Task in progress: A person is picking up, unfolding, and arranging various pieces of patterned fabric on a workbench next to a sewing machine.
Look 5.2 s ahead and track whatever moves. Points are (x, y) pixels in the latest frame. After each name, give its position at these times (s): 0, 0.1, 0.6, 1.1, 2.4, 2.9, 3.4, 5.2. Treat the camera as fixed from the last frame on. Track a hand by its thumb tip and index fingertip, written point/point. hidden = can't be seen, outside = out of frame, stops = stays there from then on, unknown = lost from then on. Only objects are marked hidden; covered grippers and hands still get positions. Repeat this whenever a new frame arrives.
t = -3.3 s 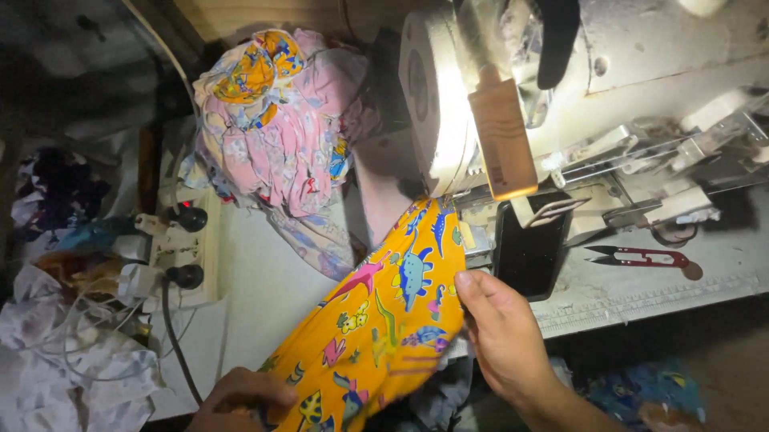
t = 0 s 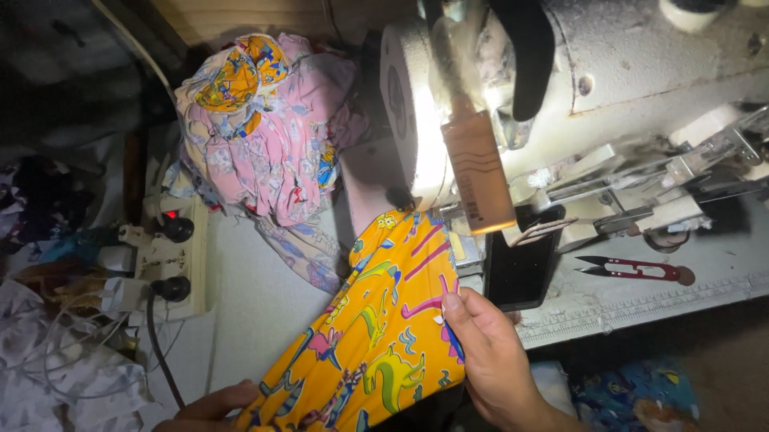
orange dinosaur-print fabric: (367, 330) (368, 329) (390, 316) (395, 317) (398, 310) (373, 322) (381, 320) (370, 258)
left hand: outside/(249, 412) (239, 424)/(271, 385) outside/(296, 420) (283, 423)/(285, 405) unknown
right hand: (446, 299)/(421, 296) (445, 292)/(419, 288) (444, 295)/(419, 292) (457, 288)/(437, 284) (445, 284)/(427, 286) (444, 287)/(423, 280) (444, 287)/(422, 280) (536, 290)/(515, 287)

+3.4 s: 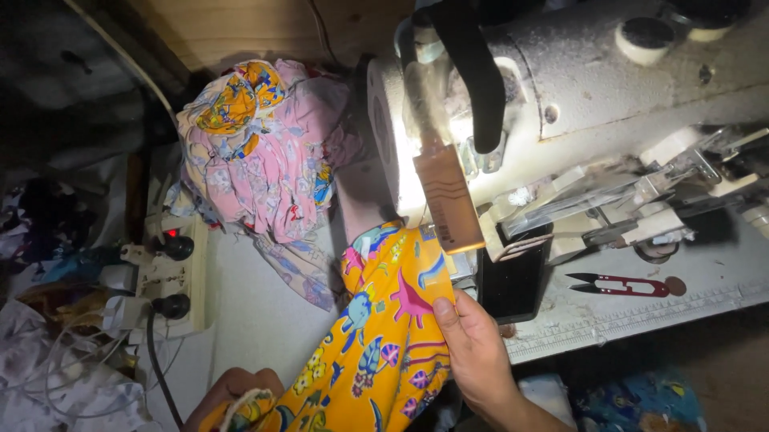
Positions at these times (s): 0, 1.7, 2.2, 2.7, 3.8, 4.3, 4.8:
orange dinosaur-print fabric: (375, 336) (363, 274) (328, 274) (337, 271) (317, 302) (318, 325) (312, 346)
red thread snips: (620, 286) (620, 286) (620, 286) (620, 286) (411, 297) (455, 362) (469, 372)
left hand: (245, 419)/(264, 403) (287, 306)/(258, 283) (408, 219)/(396, 220) (391, 208)/(377, 191) (382, 307)/(380, 293) (380, 377)/(384, 391) (401, 412)/(425, 396)
right hand: (436, 302)/(416, 295) (528, 304)/(508, 301) unknown

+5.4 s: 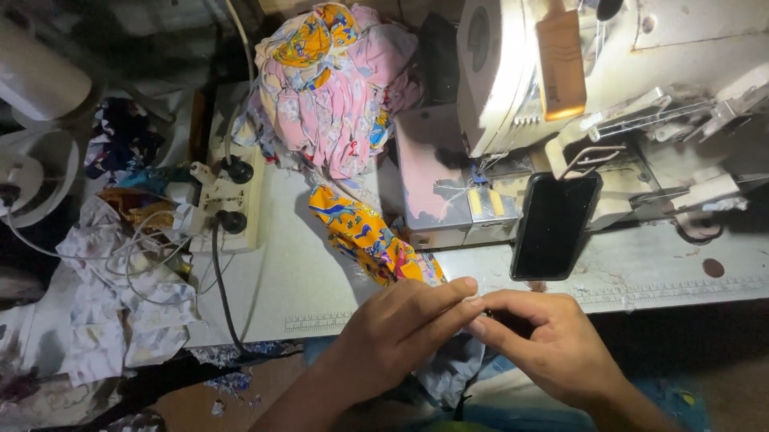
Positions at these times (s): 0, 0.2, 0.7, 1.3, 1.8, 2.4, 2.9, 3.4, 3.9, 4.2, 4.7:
orange dinosaur-print fabric: (375, 246) (370, 244) (384, 257) (375, 253) (382, 255) (389, 267) (419, 320) outside outside outside (461, 348)
red thread snips: (507, 319) (500, 314) (477, 319) (482, 302) (477, 307) (594, 292) (675, 253) stops
left hand: (447, 327)/(476, 302) (438, 321)/(455, 301) (432, 315)/(416, 294) (434, 307)/(421, 283) (416, 273)/(400, 234) (400, 304)/(395, 322) (428, 258)/(425, 272) outside/(402, 408) (401, 426)/(410, 431) (353, 348)/(326, 372) (432, 349)/(428, 333)
right hand: (474, 325)/(460, 314) (478, 329)/(476, 315) (457, 329)/(446, 321) (462, 315)/(461, 299) (462, 317)/(460, 295) (573, 286)/(580, 272) (573, 303)/(580, 264) (555, 423)/outside outside outside (527, 384)/(530, 377)

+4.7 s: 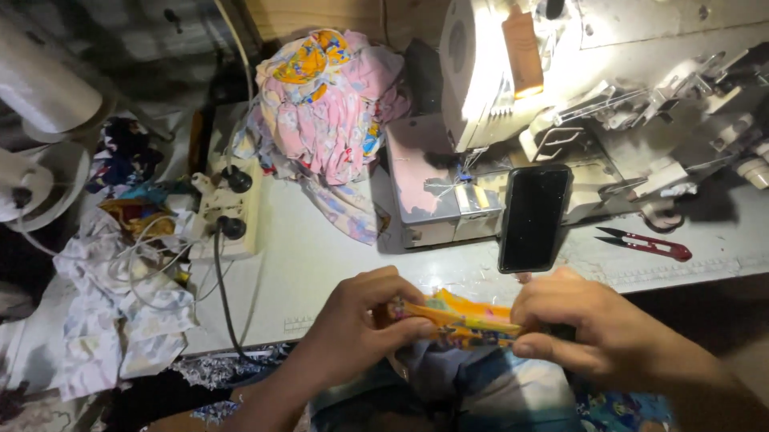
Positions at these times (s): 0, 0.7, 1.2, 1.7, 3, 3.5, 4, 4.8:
orange dinosaur-print fabric: (457, 324) (433, 249) (430, 276) (465, 272) (452, 253) (434, 251) (424, 247) (423, 239)
left hand: (431, 325)/(426, 312) (434, 170)/(431, 175) (460, 176)/(436, 178) (467, 262)/(472, 253) (441, 169)/(433, 174) (442, 177)/(433, 148) (427, 158)/(430, 153) (420, 128)/(419, 114)
right hand: (518, 348)/(521, 346) (490, 282)/(487, 283) (491, 280)/(492, 284) (497, 292)/(498, 293) (502, 278)/(496, 281) (485, 286)/(475, 282) (474, 288)/(470, 280) (473, 287)/(469, 276)

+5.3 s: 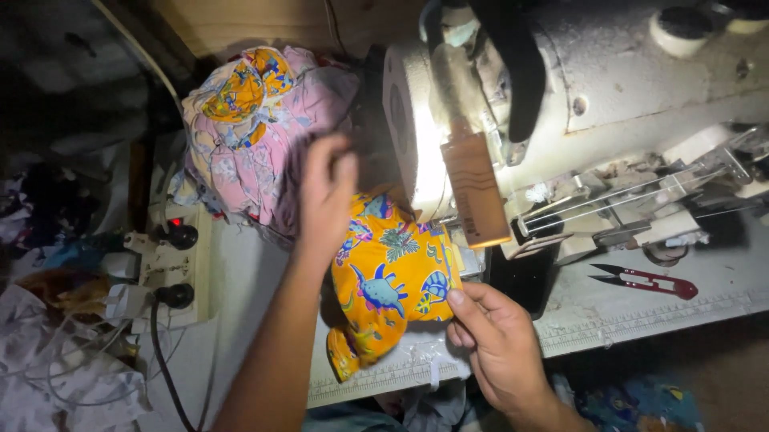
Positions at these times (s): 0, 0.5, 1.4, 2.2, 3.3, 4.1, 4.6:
orange dinosaur-print fabric: (387, 278) (390, 313) (369, 284) (366, 288) (360, 311) (370, 307) (362, 288)
left hand: (349, 160)/(349, 138) (328, 417)/(343, 329) (298, 306)/(301, 263) (273, 304)/(275, 325) (267, 314)/(274, 337) (302, 326)/(305, 333) (284, 297)/(290, 306)
right hand: (453, 298)/(440, 289) (473, 364)/(453, 337) (452, 299)/(453, 323) (449, 300)/(441, 295) (454, 347)/(450, 332) (455, 346)/(450, 333) (445, 301)/(441, 278)

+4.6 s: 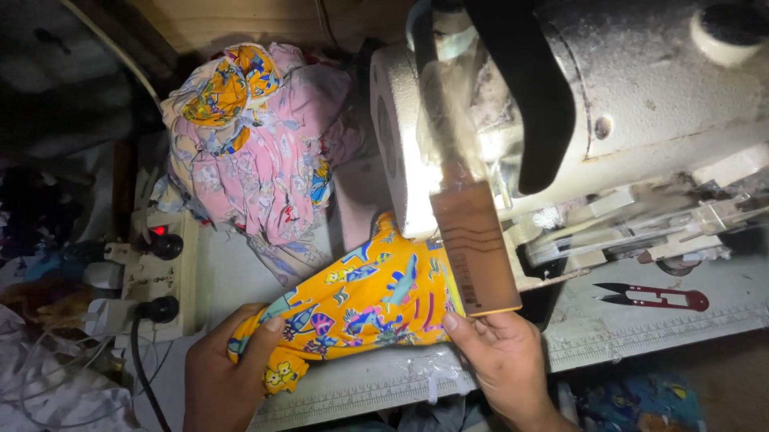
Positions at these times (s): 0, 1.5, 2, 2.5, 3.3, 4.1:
orange dinosaur-print fabric: (358, 306) (337, 303) (377, 250) (341, 281) (336, 284) (344, 329)
red thread snips: (652, 295) (652, 295) (652, 295) (644, 294) (397, 275) (537, 328)
left hand: (275, 317)/(281, 324) (414, 234)/(404, 241) (392, 207)/(380, 200) (326, 264)/(317, 242) (333, 281)/(334, 298) (357, 336)/(358, 331)

